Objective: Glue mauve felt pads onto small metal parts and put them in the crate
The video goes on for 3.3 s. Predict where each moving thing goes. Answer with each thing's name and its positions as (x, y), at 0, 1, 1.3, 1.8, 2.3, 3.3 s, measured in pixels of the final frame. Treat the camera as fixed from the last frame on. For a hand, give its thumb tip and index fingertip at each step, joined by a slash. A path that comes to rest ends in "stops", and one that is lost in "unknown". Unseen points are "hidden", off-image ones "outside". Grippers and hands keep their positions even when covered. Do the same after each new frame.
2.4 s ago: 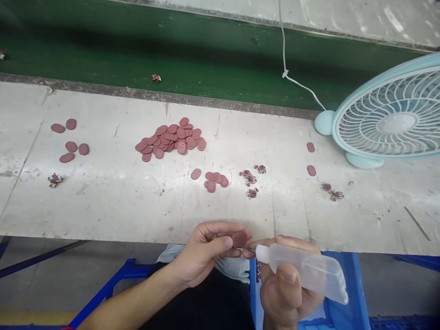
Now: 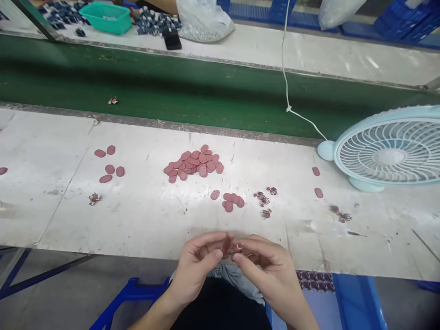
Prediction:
mauve oval felt pad: (225, 246) (251, 254) (257, 253) (294, 271) (297, 305) (300, 298)
small metal part: (236, 247) (258, 251) (264, 251) (303, 271) (298, 304) (300, 296)
mauve oval felt pad: (215, 194) (215, 194) (215, 194) (215, 193) (209, 190) (196, 212)
left hand: (222, 249)/(225, 234) (247, 256)/(248, 264) (251, 256)/(253, 263) (228, 218)/(231, 209) (227, 201)/(224, 192) (221, 218)/(216, 212)
right hand: (235, 253)/(229, 245) (257, 256)/(250, 251) (264, 258)/(258, 254) (307, 275)/(299, 267) (298, 302)/(295, 300) (300, 298)/(297, 298)

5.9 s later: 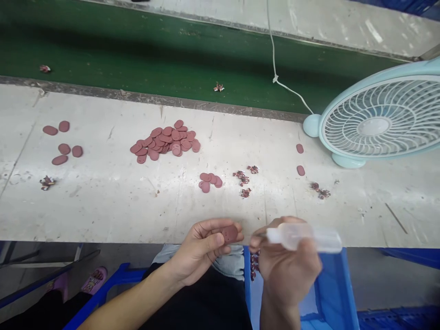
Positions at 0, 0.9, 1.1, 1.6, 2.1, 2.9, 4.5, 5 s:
translucent glue bottle: (305, 238) hidden hidden (306, 200) stops
mauve oval felt pad: (230, 234) (189, 212) (184, 214) (194, 219) (212, 235) (228, 236) (260, 276) hidden
small metal part: (219, 87) (235, 74) (239, 67) (188, 221) (217, 235) (242, 235) (267, 277) hidden
mauve oval felt pad: hidden hidden hidden hidden hidden hidden (204, 173) (185, 197)
left hand: (227, 234)/(232, 222) (182, 210)/(191, 202) (175, 210)/(185, 204) (188, 225)/(189, 215) (210, 240)/(206, 243) (221, 242)/(222, 246) (211, 178)/(205, 166) (192, 202)/(180, 200)
right hand: (300, 235)/(283, 224) (231, 71)/(236, 70) (228, 64)/(232, 67) (204, 226)/(198, 215) (216, 240)/(209, 225) (235, 242)/(230, 230) (259, 278)/(261, 275) (281, 269)/(277, 261)

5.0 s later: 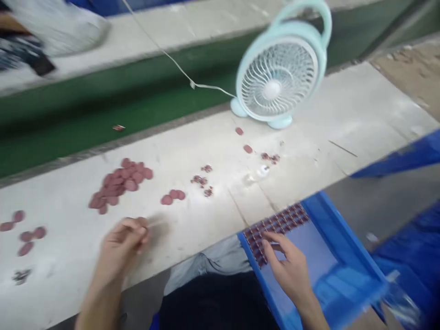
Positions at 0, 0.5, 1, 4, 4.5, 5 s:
translucent glue bottle: (257, 174) (257, 174) (257, 174) hidden (200, 217) (255, 178)
mauve oval felt pad: (141, 225) (122, 259) (129, 247) (167, 227) (170, 227) (157, 231)
small metal part: (119, 127) (108, 118) (156, 154) (190, 173) stops
left hand: (148, 226)/(140, 229) (112, 265)/(127, 244) (123, 249)/(137, 235) (170, 234)/(166, 219) (173, 233)/(168, 219) (160, 240)/(152, 223)
right hand: (264, 242)/(261, 236) (107, 129)/(110, 121) (151, 157)/(147, 151) unknown

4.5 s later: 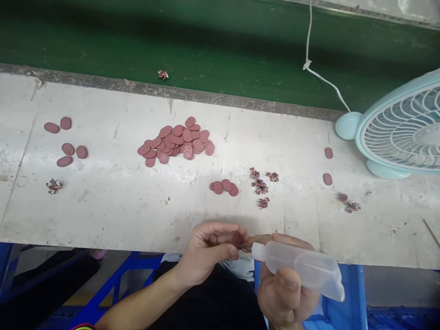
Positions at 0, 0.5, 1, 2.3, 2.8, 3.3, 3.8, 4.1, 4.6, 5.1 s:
translucent glue bottle: (299, 265) (320, 217) stops
mauve oval felt pad: (238, 239) (226, 240) (193, 231) (216, 246) (228, 253) (241, 255) (249, 252) (299, 261) (286, 283) (276, 276)
small metal part: (163, 74) (163, 74) (163, 74) (222, 254) (236, 258) (251, 258) (260, 256) (310, 261) (289, 282) (279, 275)
left hand: (239, 249)/(236, 227) (226, 251)/(224, 228) (186, 232)/(192, 221) (215, 254)/(213, 249) (226, 260)/(223, 263) (235, 259)/(236, 263) (240, 257)/(241, 254) (224, 203)/(226, 194) (228, 198)/(226, 184) (224, 201)/(223, 188)
right hand: (285, 264)/(280, 238) (329, 220)/(314, 210) (225, 147)/(219, 155) (222, 258)/(219, 245) (236, 265)/(237, 257) (248, 268)/(250, 263) (259, 260)/(257, 252) (305, 263)/(304, 256) (288, 281)/(287, 279) (272, 273)/(276, 270)

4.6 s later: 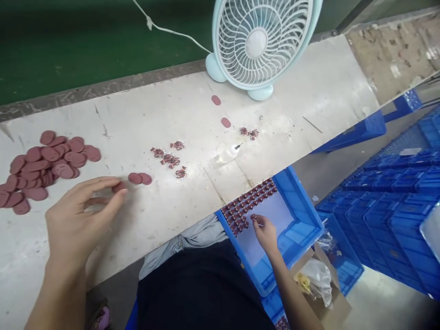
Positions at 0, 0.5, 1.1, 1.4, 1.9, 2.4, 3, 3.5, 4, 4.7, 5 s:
translucent glue bottle: (228, 155) (228, 155) (228, 155) (228, 155) (207, 184) (197, 197) (184, 207) (179, 209) (185, 180) (191, 145) hidden
mauve oval felt pad: (120, 187) (123, 190) (101, 206) (143, 226) (152, 222) (152, 214) (150, 218) (148, 219) (147, 220) (116, 221) (84, 230)
small metal part: outside outside outside outside outside outside outside outside outside outside (34, 39)
left hand: (127, 190)/(119, 178) (129, 195)/(121, 183) (108, 211)/(99, 200) (133, 229)/(142, 214) (152, 234)/(153, 207) (144, 218)/(149, 213) (144, 223)/(147, 211) (143, 224)/(145, 212) (142, 223)/(143, 213) (110, 223)/(117, 212) (67, 235)/(86, 220)
right hand: (254, 217)/(255, 216) (247, 219)/(249, 216) (254, 209)/(255, 206) (250, 160)/(219, 162) (207, 172)/(191, 180) (180, 199)/(184, 186) (168, 210)/(176, 193) (172, 213)/(179, 194) unknown

